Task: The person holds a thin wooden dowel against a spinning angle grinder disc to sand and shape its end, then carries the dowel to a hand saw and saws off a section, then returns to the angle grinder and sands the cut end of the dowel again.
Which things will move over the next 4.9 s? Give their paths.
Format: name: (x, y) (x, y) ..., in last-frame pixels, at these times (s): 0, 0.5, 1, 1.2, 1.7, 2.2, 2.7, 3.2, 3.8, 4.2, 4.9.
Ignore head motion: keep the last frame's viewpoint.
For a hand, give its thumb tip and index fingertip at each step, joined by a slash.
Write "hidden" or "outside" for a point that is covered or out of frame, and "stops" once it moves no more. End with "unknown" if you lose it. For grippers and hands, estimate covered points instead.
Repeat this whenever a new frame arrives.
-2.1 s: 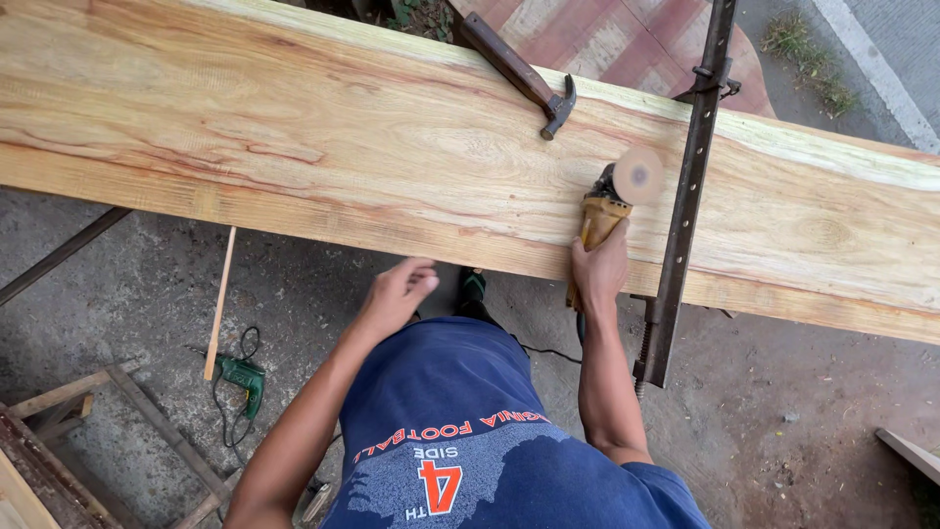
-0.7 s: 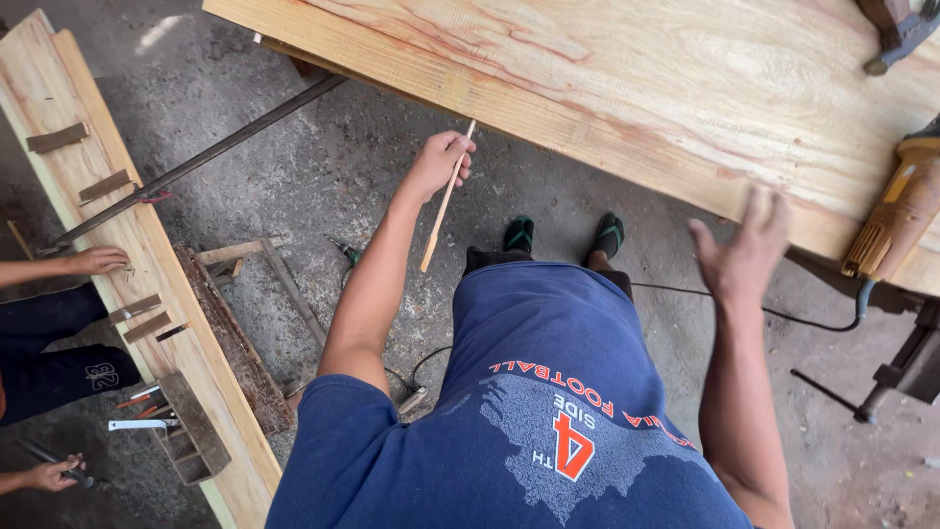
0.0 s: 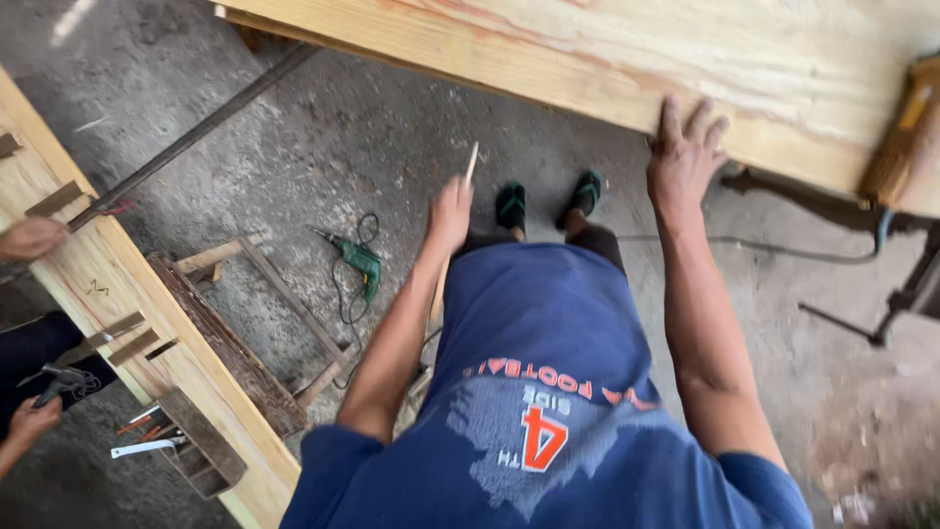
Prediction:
thin wooden dowel: (454, 232) (490, 236) (711, 422) (703, 497) outside outside (566, 381) (485, 232) (492, 124) stops
left hand: (468, 172)/(466, 173) (502, 197)/(500, 200) (684, 394)/(678, 380) (674, 476)/(680, 463) outside (725, 510)/(722, 501) (578, 298)/(585, 300) (491, 147)/(500, 149) (501, 74)/(513, 74) (500, 84)/(512, 82) (496, 91)/(509, 95)
right hand: (656, 140)/(671, 97) (645, 194)/(679, 163) (681, 451)/(699, 442) (677, 506)/(696, 502) outside outside (701, 521)/(701, 505) (673, 440)/(673, 429) (621, 367)/(628, 357) (601, 353)/(610, 345) (594, 348)/(604, 342)

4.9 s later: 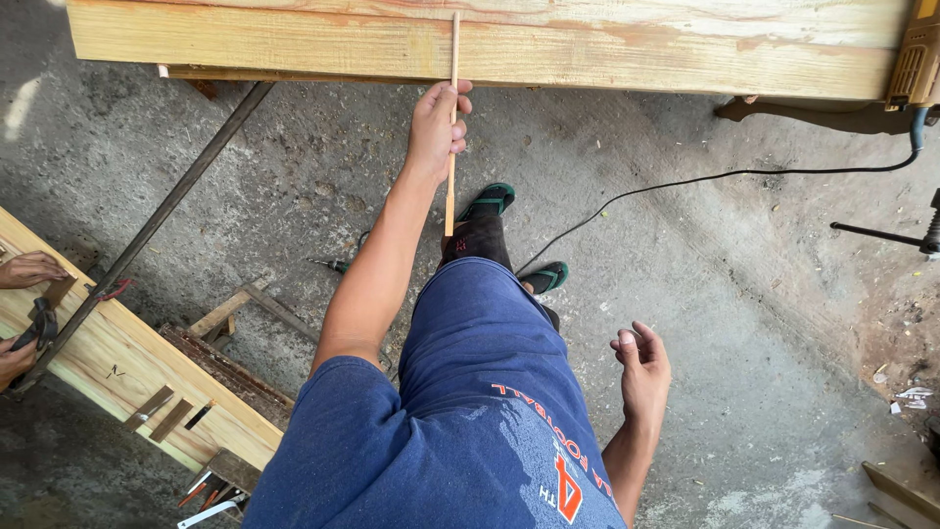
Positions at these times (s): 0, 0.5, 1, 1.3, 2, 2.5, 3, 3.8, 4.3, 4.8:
thin wooden dowel: (452, 125) (451, 127) (450, 130) (451, 136) (451, 150) stops
left hand: (452, 89)/(467, 90) (451, 100)/(468, 97) (451, 97)/(469, 107) (452, 103)/(468, 118) (451, 119)/(466, 136) (452, 120)/(473, 118) (447, 115)/(468, 120) (448, 118)/(469, 120) (447, 119)/(461, 135) (443, 116)/(458, 137)
right hand: (625, 334)/(634, 323) (616, 336)/(625, 326) (608, 335)/(617, 326) (604, 335)/(611, 326) (599, 317)/(607, 309) (598, 312)/(608, 304) (597, 318)/(606, 310) (592, 312)/(604, 305) stops

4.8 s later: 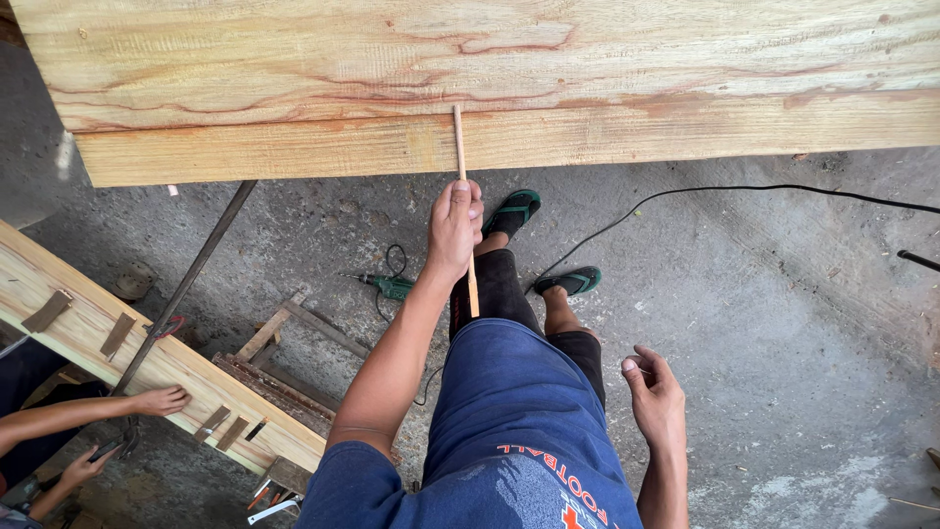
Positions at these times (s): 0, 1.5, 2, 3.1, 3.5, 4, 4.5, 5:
thin wooden dowel: (466, 210) (711, 416) outside outside outside outside outside outside
left hand: (460, 180)/(477, 198) (720, 427)/(706, 419) outside outside outside outside outside outside
right hand: (625, 363)/(637, 349) (729, 461)/(752, 428) outside outside outside outside (823, 525)/(810, 513) outside

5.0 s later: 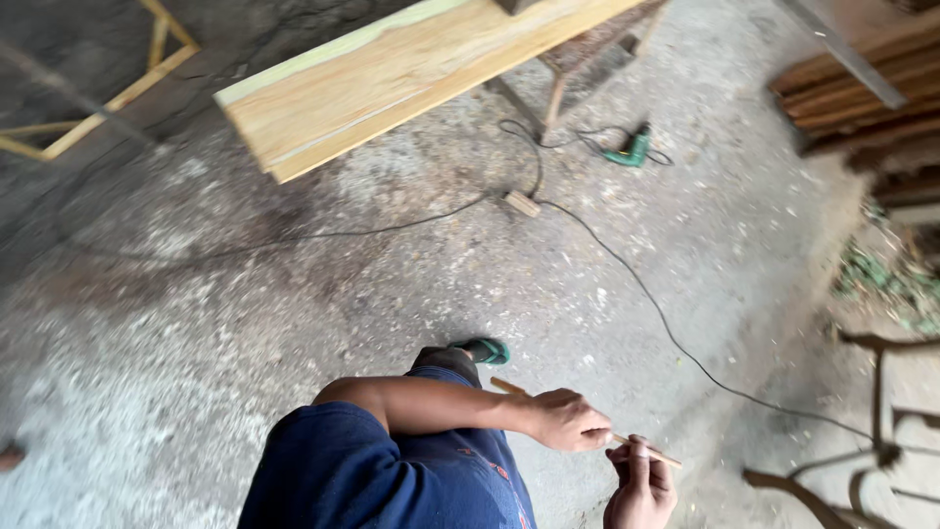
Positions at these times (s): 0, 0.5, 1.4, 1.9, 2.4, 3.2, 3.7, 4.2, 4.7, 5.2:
thin wooden dowel: (586, 423) (418, 359) (120, 206) (43, 52) outside outside outside outside outside outside
left hand: (608, 436)/(591, 434) (438, 354)/(435, 362) (119, 199)/(134, 217) (36, 43)/(51, 69) outside outside outside outside outside outside
right hand: (641, 448)/(635, 439) (514, 358)/(507, 346) (178, 177)/(186, 176) (126, 12)/(148, 21) outside outside outside outside outside outside

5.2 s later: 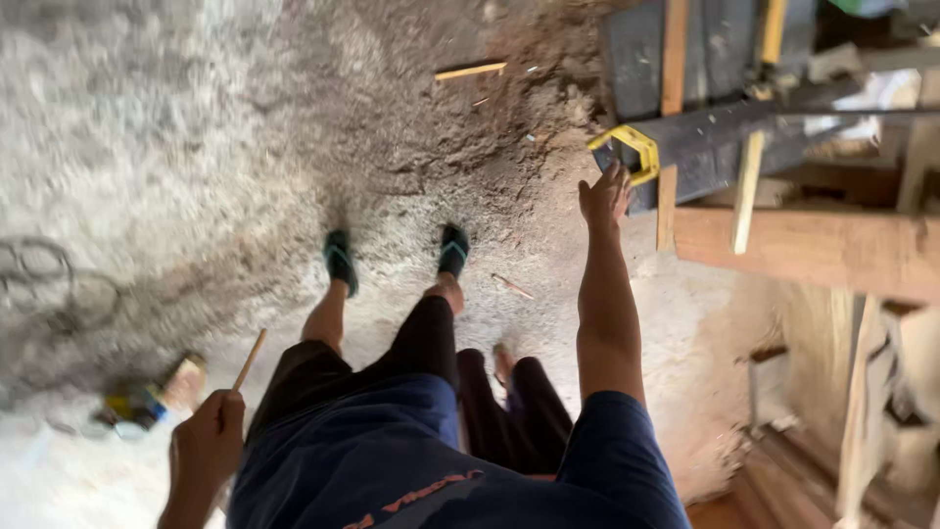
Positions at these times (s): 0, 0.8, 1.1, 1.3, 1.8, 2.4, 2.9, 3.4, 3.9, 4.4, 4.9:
thin wooden dowel: (228, 404) (247, 463) outside outside outside outside outside outside outside outside outside
hand saw with yellow handle: (698, 143) (622, 251) (455, 265) (310, 265) (47, 299) outside outside outside outside outside outside
left hand: (239, 389)/(239, 396) (245, 436)/(245, 420) (93, 519)/(113, 507) outside outside outside outside outside outside outside outside
right hand: (576, 177)/(626, 148) (537, 295)/(562, 297) (349, 341)/(380, 340) (218, 354)/(235, 348) outside outside outside outside outside outside outside

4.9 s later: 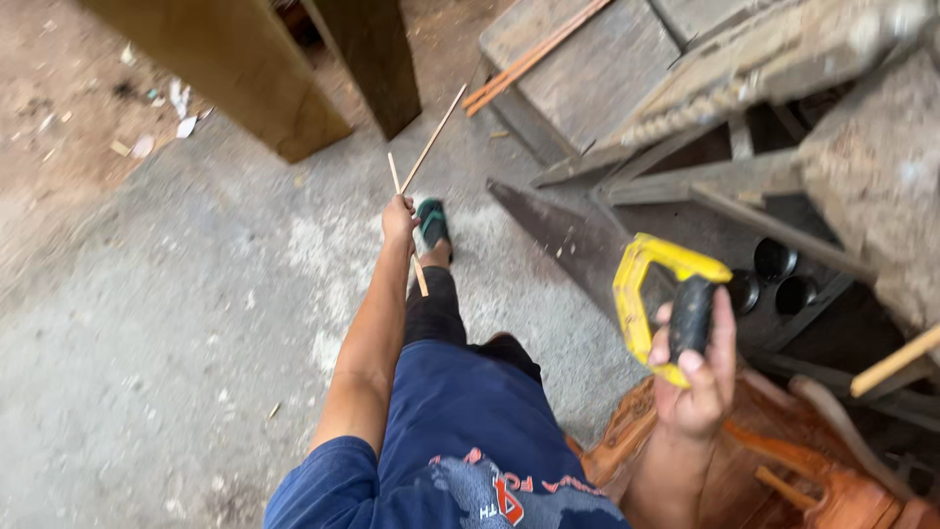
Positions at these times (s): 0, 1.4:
thin wooden dowel: (407, 223) (445, 124)
hand saw with yellow handle: (609, 272) outside
left hand: (402, 174)/(417, 182) (436, 89)/(453, 92)
right hand: (687, 359)/(714, 290) (807, 70)/(808, 35)

